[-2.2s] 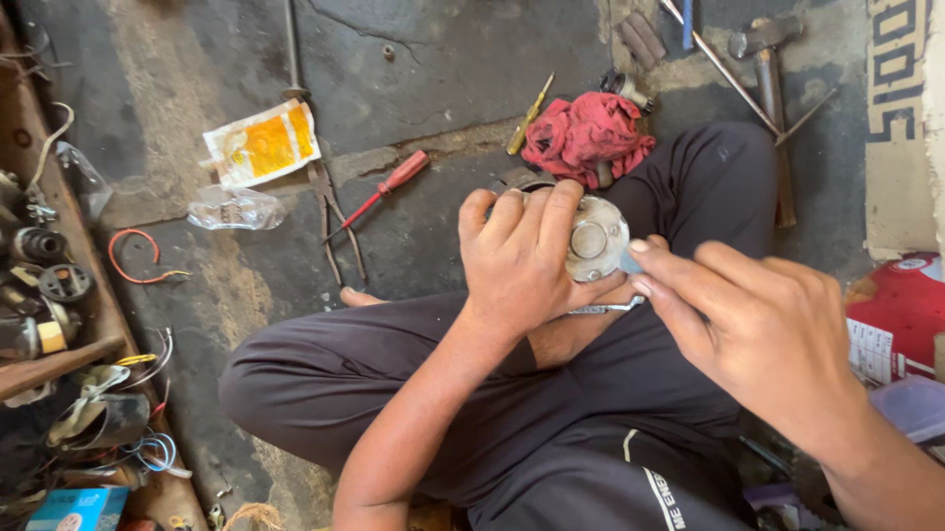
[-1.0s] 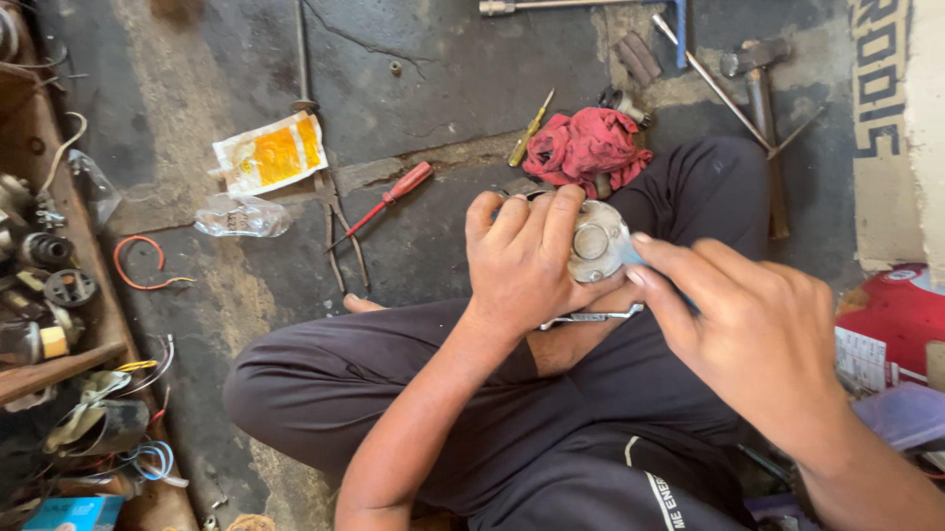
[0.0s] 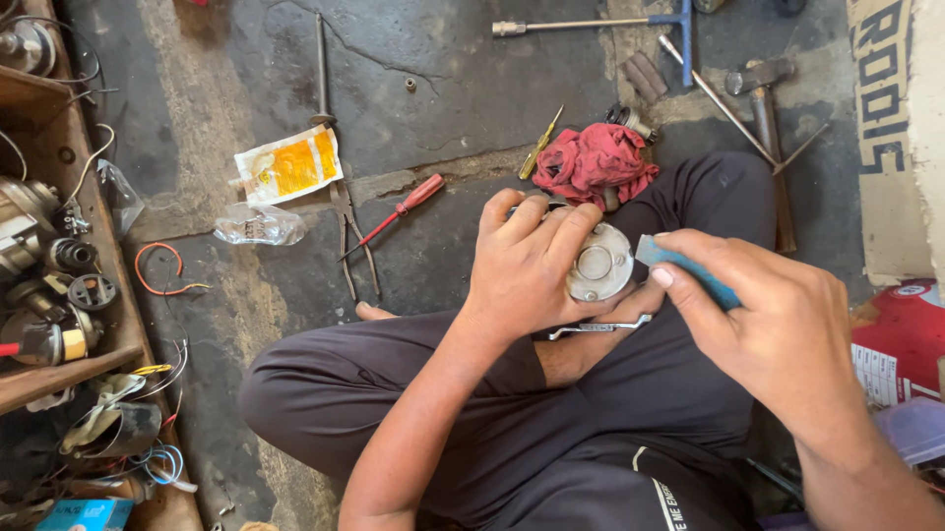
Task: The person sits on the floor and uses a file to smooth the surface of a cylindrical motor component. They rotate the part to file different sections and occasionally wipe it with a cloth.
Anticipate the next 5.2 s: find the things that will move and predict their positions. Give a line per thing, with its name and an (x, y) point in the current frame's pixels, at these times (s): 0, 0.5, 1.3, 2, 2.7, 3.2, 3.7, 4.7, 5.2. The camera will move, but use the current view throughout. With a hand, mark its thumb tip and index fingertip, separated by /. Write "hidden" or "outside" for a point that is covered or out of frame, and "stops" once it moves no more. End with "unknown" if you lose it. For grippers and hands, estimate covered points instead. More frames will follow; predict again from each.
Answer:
black and silver starter motor: (585, 265) (585, 257) (580, 250) (581, 247) (582, 253) (582, 254) (587, 259) (593, 242) (596, 236)
flat blue file blade: (688, 271) (673, 242) (648, 230) (645, 228) (647, 235) (661, 247) (656, 244) (624, 260) (619, 261)
left hand: (621, 282)/(594, 206) (628, 287)/(590, 198) (631, 268)/(586, 189) (631, 278)/(588, 193) (621, 279)/(589, 193) (625, 256)/(576, 144) (636, 278)/(582, 153) (615, 269)/(619, 177) (602, 220)/(578, 212)
right hand: (661, 272)/(668, 240) (643, 250)/(649, 218) (626, 235)/(630, 203) (626, 234)/(633, 205) (631, 243)/(632, 212) (627, 240)/(630, 209) (628, 246)/(625, 217) (609, 266)/(614, 247) (606, 265)/(610, 251)

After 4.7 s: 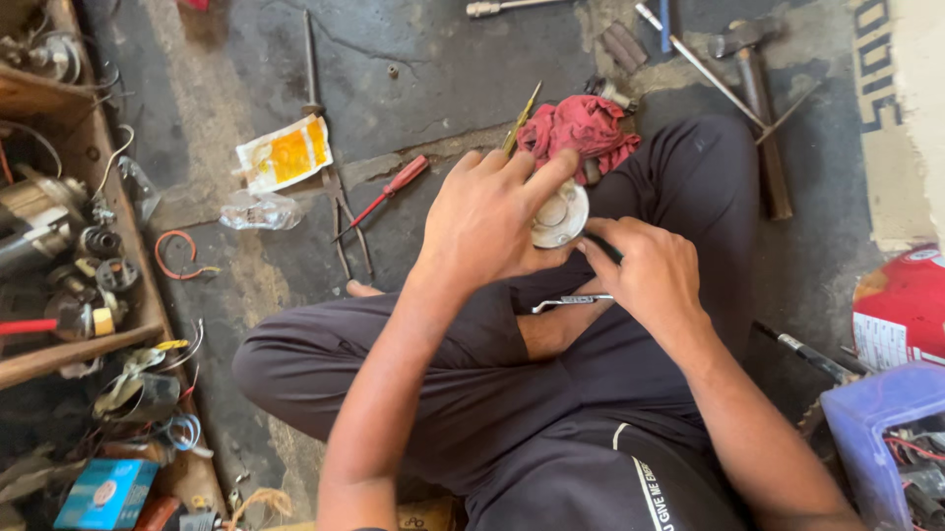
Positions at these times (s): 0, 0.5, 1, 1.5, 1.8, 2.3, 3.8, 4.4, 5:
black and silver starter motor: (549, 218) (552, 213) (556, 211) (549, 205) (553, 217) (528, 204) (484, 217) (504, 214) (500, 210)
flat blue file blade: (594, 240) (588, 243) (588, 248) (623, 152) (642, 99) hidden (673, 99) stops
folded brown sandpaper: (623, 46) (623, 46) (623, 46) (623, 46) (623, 46) (619, 61) (534, 211) (585, 241) (590, 234)
left hand: (574, 246)/(568, 154) (557, 197)/(535, 190) (559, 187)/(541, 179) (573, 197)/(542, 175) (566, 253)/(578, 162) (569, 168)/(510, 123) (443, 174)/(434, 171) (486, 167)/(459, 142) (483, 165)/(456, 141)
right hand: (583, 247)/(589, 230) (581, 247)/(586, 234) (579, 247)/(582, 231) (588, 231)/(589, 210) (641, 111)/(643, 87) (610, 77)/(620, 48) (544, 209)/(530, 199) (574, 235)/(576, 223) (570, 234)/(581, 222)

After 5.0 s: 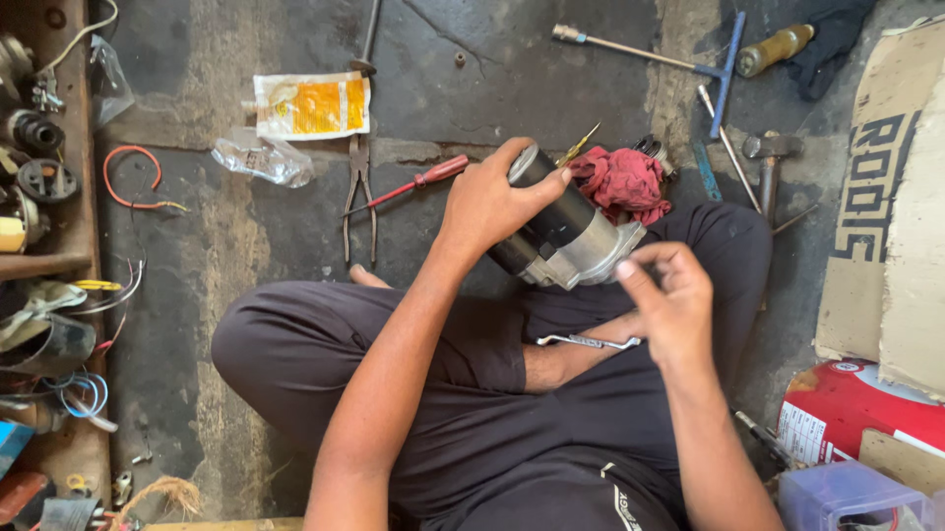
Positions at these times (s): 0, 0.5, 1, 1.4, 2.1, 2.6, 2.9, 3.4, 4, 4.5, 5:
folded brown sandpaper: (647, 271) (673, 254) (708, 261) (701, 283) (682, 276) (684, 272) (691, 279) (706, 265) (725, 276) (723, 250) (702, 262)
right hand: (617, 266)/(631, 257) (626, 248)/(634, 244) (627, 243)/(633, 244) (621, 255)/(630, 253) (608, 256)/(618, 254) (613, 256)/(622, 253) (616, 252)/(624, 254) (629, 248)/(637, 249) (631, 248)/(640, 247) (630, 245)/(639, 244) (623, 249)/(632, 245)

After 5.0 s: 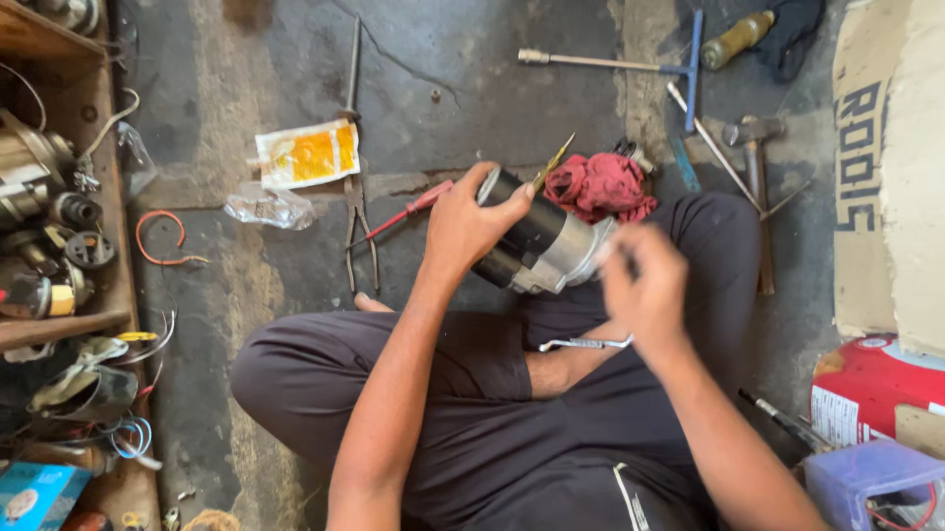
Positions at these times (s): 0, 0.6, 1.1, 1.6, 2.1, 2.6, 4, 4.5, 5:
black and silver starter motor: (540, 237) (541, 235) (540, 243) (541, 242) (543, 234) (537, 242) (560, 274) (567, 290) (557, 289)
folded brown sandpaper: (626, 263) (639, 242) (617, 275) (618, 279) (633, 251) (639, 245) (650, 286) (643, 296) (640, 289)
left hand: (532, 193)/(498, 172) (531, 196)/(498, 175) (530, 194)/(498, 169) (534, 195)/(500, 169) (531, 196)/(498, 173) (515, 201)/(494, 180) (549, 296)/(528, 224) (526, 293)/(523, 268) (515, 295)/(510, 277)
right hand: (604, 254)/(611, 249) (615, 246)/(623, 241) (594, 249)/(603, 246) (597, 258)/(605, 254) (609, 259)/(615, 256) (609, 234)/(612, 224) (657, 269)/(662, 264) (656, 287)/(654, 279) (614, 288)/(616, 288)

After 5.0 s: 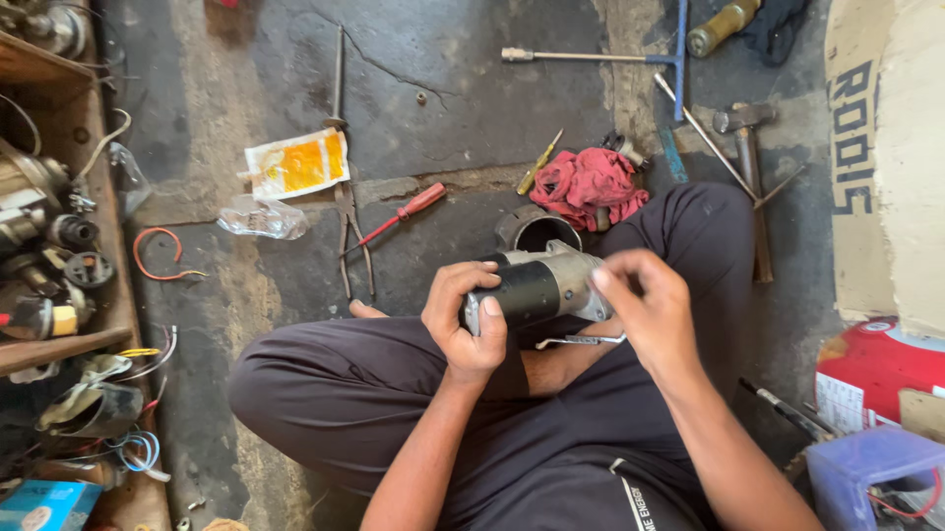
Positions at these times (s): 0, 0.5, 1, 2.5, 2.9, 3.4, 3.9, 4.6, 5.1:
folded brown sandpaper: (626, 283) (618, 272) (630, 309) (629, 320) (631, 323) (627, 311) (615, 278) (616, 286) (626, 294)
left hand: (493, 297)/(488, 279) (487, 302)/(483, 282) (485, 302)/(480, 279) (487, 298)/(483, 278) (492, 298)/(487, 275) (494, 297)/(490, 275) (487, 291)/(481, 271) (518, 303)/(490, 263) (527, 305)/(496, 258)

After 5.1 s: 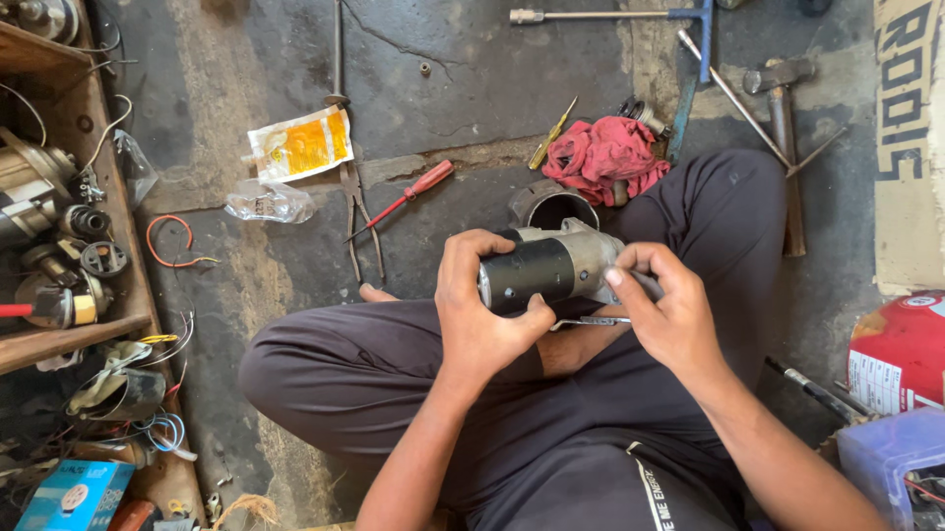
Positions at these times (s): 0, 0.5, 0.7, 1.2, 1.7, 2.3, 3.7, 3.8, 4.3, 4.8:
black and silver starter motor: (549, 270) (547, 270) (546, 271) (546, 269) (548, 269) (551, 270) (567, 229) (563, 225) (569, 229) (575, 229)
folded brown sandpaper: (642, 283) (644, 274) (643, 275) (634, 267) (639, 269) (643, 270) (613, 247) (612, 238) (666, 215) (624, 271)
left hand: (534, 298)/(500, 250) (534, 294)/(500, 252) (521, 306)/(500, 254) (531, 302)/(499, 252) (524, 302)/(499, 249) (487, 263)/(496, 251) (521, 224)/(522, 226) (519, 225)/(523, 224) (523, 226)/(524, 225) (531, 237)/(525, 229)
right hand: (613, 281)/(618, 275) (615, 266)/(620, 266) (612, 266)/(616, 261) (607, 265)/(611, 261) (613, 266)/(614, 259) (613, 261)/(619, 252) (576, 233)/(585, 229) (580, 228)/(586, 224) (641, 191)/(646, 196) (607, 262)/(619, 258)

